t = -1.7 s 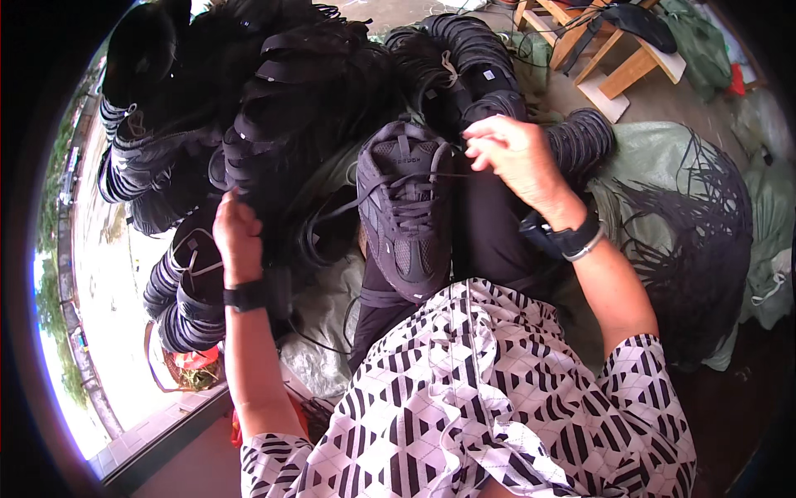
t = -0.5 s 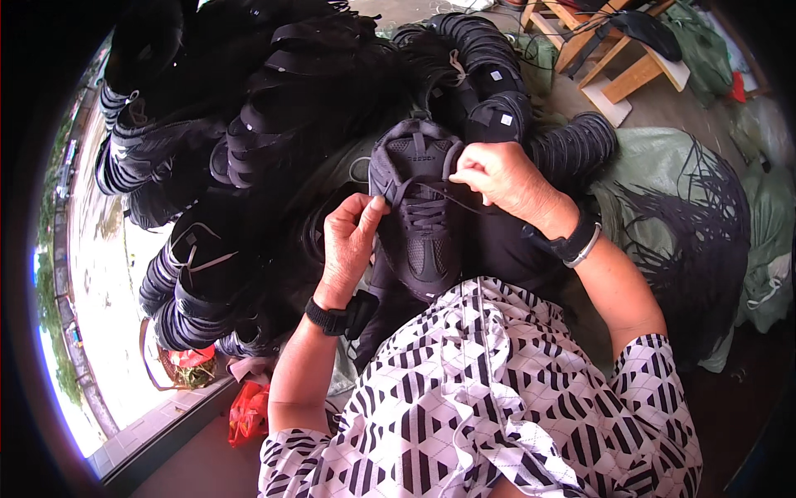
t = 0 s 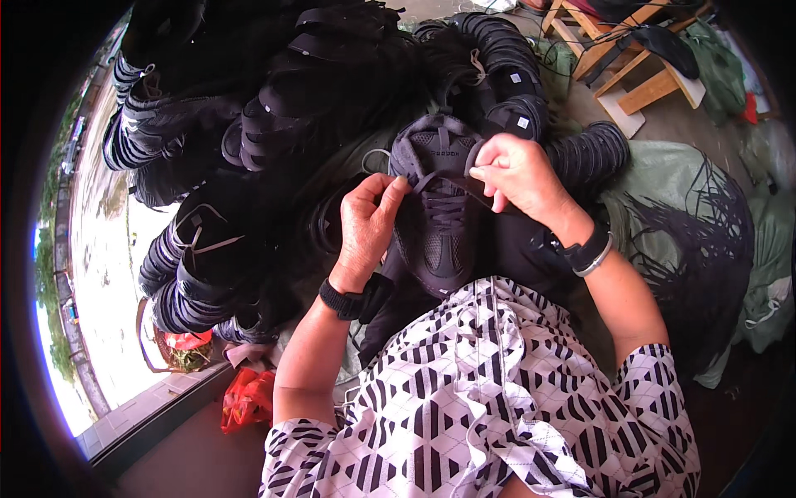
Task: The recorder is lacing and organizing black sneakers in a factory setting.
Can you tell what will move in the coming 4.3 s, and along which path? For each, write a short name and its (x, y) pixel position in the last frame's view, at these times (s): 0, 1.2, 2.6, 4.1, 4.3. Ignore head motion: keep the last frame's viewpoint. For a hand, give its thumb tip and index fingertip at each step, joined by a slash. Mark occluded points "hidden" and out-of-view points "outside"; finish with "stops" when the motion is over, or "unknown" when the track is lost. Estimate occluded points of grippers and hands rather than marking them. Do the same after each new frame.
black shoelace: (442, 193) hidden (456, 174) (447, 190) (444, 192)
left hand: (403, 183)/(405, 193) (427, 196)/(420, 188) (383, 104)/(408, 111) (390, 184)/(389, 177) (319, 161)/(340, 157)
right hand: (476, 172)/(483, 172) (484, 198)/(491, 184) (672, 82)/(654, 92) (488, 167)/(490, 158) (489, 168)/(492, 158)

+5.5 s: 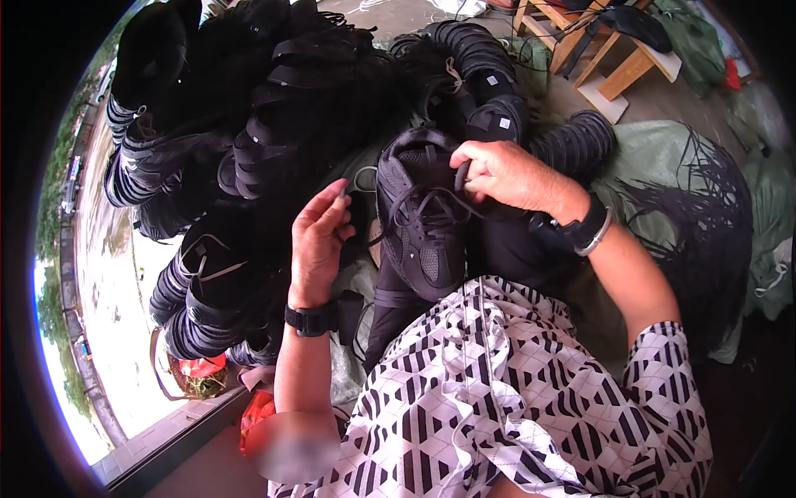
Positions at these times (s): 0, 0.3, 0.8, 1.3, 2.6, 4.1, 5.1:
black sneaker upper: (423, 212) (422, 212) (429, 210) (420, 212) (424, 212) (399, 219) (316, 193)
left hand: (338, 198)/(342, 181) (365, 206)/(368, 190) (380, 181)/(383, 171) (381, 189)/(383, 190) (397, 176)/(398, 194) (369, 165)/(371, 134) (252, 211)/(281, 177)
right hand: (471, 180)/(459, 168) (468, 181)/(468, 175) (499, 41)/(499, 47) (428, 162)/(431, 160) (490, 137)/(496, 134) (448, 134)/(441, 114) (365, 127)/(327, 103)

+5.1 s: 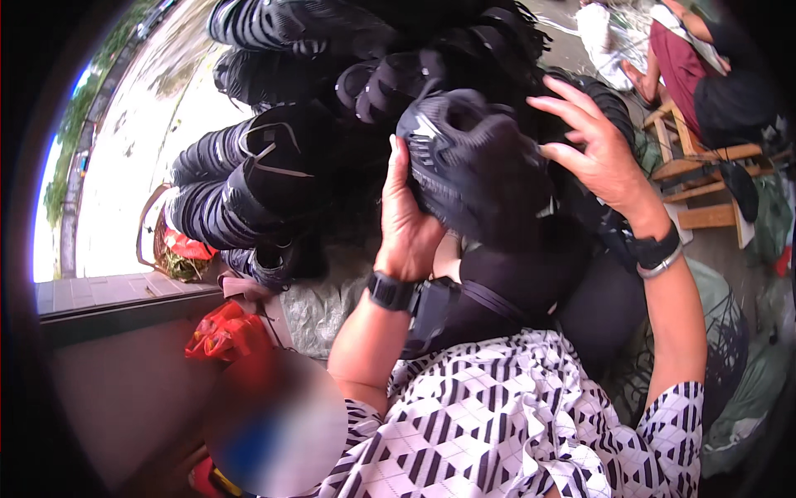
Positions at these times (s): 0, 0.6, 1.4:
black sneaker upper: (473, 168) (422, 215) (432, 172)
left hand: (388, 138)/(432, 126) (383, 213)/(397, 215) (411, 142)/(419, 161)
right hand: (554, 146)/(537, 101) (628, 240)/(623, 211) (602, 272)/(611, 236)

